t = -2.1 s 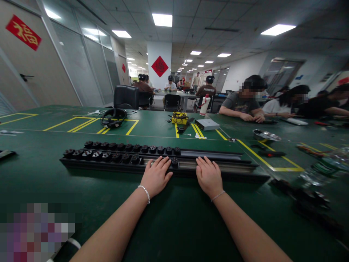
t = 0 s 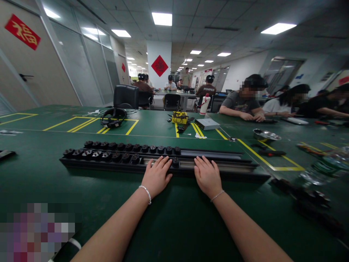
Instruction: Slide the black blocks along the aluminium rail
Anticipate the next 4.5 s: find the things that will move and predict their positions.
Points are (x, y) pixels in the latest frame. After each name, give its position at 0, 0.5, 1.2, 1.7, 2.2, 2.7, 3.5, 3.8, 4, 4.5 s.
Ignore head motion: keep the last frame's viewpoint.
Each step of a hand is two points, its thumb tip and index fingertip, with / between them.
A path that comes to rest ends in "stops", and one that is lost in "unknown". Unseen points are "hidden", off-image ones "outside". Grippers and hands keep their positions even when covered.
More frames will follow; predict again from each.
right hand: (196, 167)/(194, 160) (193, 168)/(191, 160) (186, 172)/(185, 161) (182, 175)/(181, 160) (178, 178)/(173, 163) (177, 178)/(173, 164) (178, 179)/(175, 164) stops

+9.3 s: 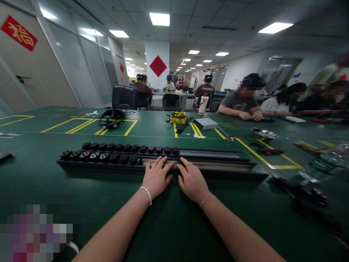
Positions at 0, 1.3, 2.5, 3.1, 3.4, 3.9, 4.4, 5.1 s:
right hand: (181, 176)/(178, 166) (182, 175)/(179, 166) (184, 173)/(180, 166) (184, 172)/(182, 161) (185, 172)/(182, 161) (186, 172)/(182, 162) (186, 172)/(183, 162) (189, 169)/(183, 162)

